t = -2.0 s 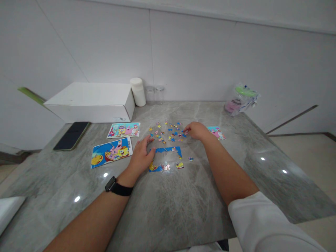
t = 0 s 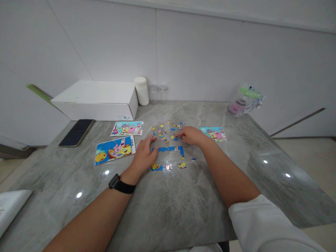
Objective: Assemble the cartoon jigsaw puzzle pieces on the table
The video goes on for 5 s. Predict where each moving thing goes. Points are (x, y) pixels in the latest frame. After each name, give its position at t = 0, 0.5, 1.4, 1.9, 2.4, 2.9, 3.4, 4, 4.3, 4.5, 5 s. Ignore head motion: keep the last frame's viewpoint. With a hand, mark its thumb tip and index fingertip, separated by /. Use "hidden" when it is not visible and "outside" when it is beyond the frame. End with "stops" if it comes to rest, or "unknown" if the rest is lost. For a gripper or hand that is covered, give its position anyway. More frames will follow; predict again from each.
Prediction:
yellow jigsaw piece: (162, 126) (162, 126) (169, 128) (168, 127) (162, 145) (174, 162) (178, 164) (179, 163) (178, 163) stops
left hand: (157, 148)/(155, 135) (154, 144)/(153, 133) (149, 138)/(151, 132) (151, 139)/(152, 132) (162, 148)/(160, 150) (171, 159)/(170, 164) (175, 161)/(174, 164) (177, 166)/(178, 163) (176, 167)/(179, 163) (176, 169)/(179, 164) (175, 169)/(179, 165)
right hand: (183, 136)/(175, 136) (168, 127)/(165, 125) (171, 129)/(168, 127) (170, 127)/(167, 126) (163, 149)/(162, 145) (180, 156)/(177, 155) (180, 168)/(179, 163) (179, 167)/(180, 164) (182, 165)/(181, 161) (186, 161)/(184, 160) (185, 166)/(182, 166)

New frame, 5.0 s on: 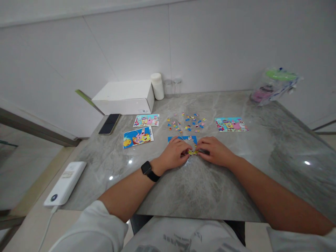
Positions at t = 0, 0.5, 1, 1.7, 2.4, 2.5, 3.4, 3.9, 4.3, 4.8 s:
left hand: (189, 155)/(193, 151) (190, 156)/(192, 153) (191, 156)/(192, 156) (191, 158)/(192, 147) (191, 154)/(191, 152) (190, 153)/(191, 152) (196, 161)/(198, 157) stops
right hand: (198, 153)/(196, 153) (198, 155)/(196, 154) (197, 155)/(196, 154) (198, 155)/(197, 154) (198, 155)/(197, 155) (198, 155)/(197, 155) (200, 144)/(196, 144) (199, 147)/(196, 148) (198, 147)/(195, 148) (200, 145)/(198, 146)

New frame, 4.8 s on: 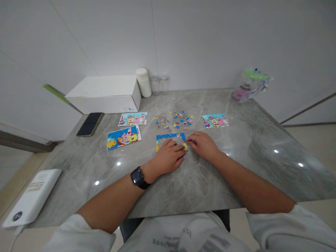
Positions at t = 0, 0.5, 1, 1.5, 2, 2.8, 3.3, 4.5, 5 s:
left hand: (184, 159)/(188, 154) (184, 159)/(187, 154) (177, 149)/(180, 143) (164, 152)/(164, 134) (161, 154)/(162, 136) (156, 149)/(158, 134) (157, 150)/(160, 141) (149, 122)/(151, 118) (152, 121)/(158, 114)
right hand: (189, 142)/(186, 143) (188, 145)/(185, 146) (190, 144)/(186, 143) (186, 151)/(182, 145) (186, 151)/(182, 144) (183, 153)/(179, 149) (178, 161)/(171, 156) (195, 120)/(191, 115) (189, 103)/(186, 100)

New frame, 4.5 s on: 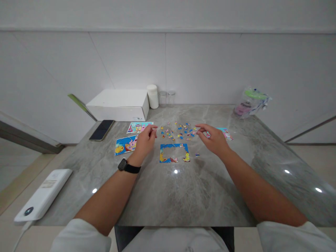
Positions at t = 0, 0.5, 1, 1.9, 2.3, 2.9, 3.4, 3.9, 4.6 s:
left hand: (155, 131)/(158, 128) (158, 131)/(164, 124) (159, 134)/(162, 124) (168, 139)/(169, 133) (169, 142)/(171, 137) (171, 143)/(173, 138) (173, 144)/(174, 134) (176, 146)/(178, 138) (171, 142)/(172, 134)
right hand: (198, 132)/(194, 127) (193, 116)/(190, 114) (192, 122)/(189, 121) (184, 130)/(178, 129) (184, 130)/(177, 130) (180, 133)/(173, 131) (187, 128)/(181, 122) (186, 129)/(179, 123) (187, 132)/(177, 130)

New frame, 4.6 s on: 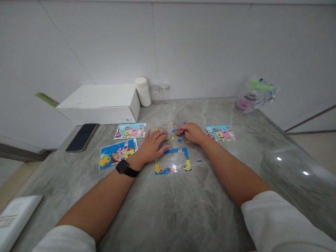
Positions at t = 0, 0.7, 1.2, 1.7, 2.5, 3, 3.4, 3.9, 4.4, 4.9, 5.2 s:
yellow and white jigsaw piece: (173, 139) (173, 139) (173, 139) (172, 139) (166, 136) (169, 140) (181, 160) (181, 162) (184, 167) stops
left hand: (168, 147)/(169, 137) (170, 151)/(173, 142) (171, 150)/(173, 143) (170, 148)/(172, 146) (165, 139)/(165, 141) (169, 143)/(169, 145) (179, 168)/(179, 164) (180, 172)/(184, 168) (182, 171)/(182, 169) (183, 172)/(182, 170) (182, 175)/(184, 174)
right hand: (185, 132)/(174, 131) (182, 136)/(174, 136) (173, 140)/(172, 138) (174, 140)/(172, 137) (167, 137)/(169, 137) (170, 141)/(170, 139) (181, 163)/(181, 156) (184, 162)/(181, 156) (189, 171)/(187, 171) stops

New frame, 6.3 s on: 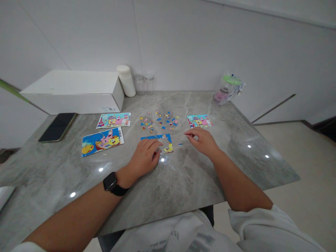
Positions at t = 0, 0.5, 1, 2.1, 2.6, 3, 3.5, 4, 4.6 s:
blue patterned jigsaw piece: (180, 144) (181, 144) (181, 146) (163, 148) (162, 151) (162, 151) (161, 151) (162, 152) hidden
left hand: (159, 152)/(163, 146) (163, 158)/(165, 152) (161, 157)/(164, 146) (158, 156)/(158, 150) (158, 156)/(158, 151) (158, 155)/(158, 152) (158, 155)/(158, 151) (158, 154)/(159, 151) (161, 154)/(163, 153)
right hand: (188, 136)/(184, 136) (182, 147)/(179, 143) (182, 147)/(180, 145) (166, 147)/(163, 147) (165, 150)/(162, 150) (164, 150)/(162, 149) (164, 151)/(161, 149) (168, 144)/(165, 144) (170, 150)/(168, 147)

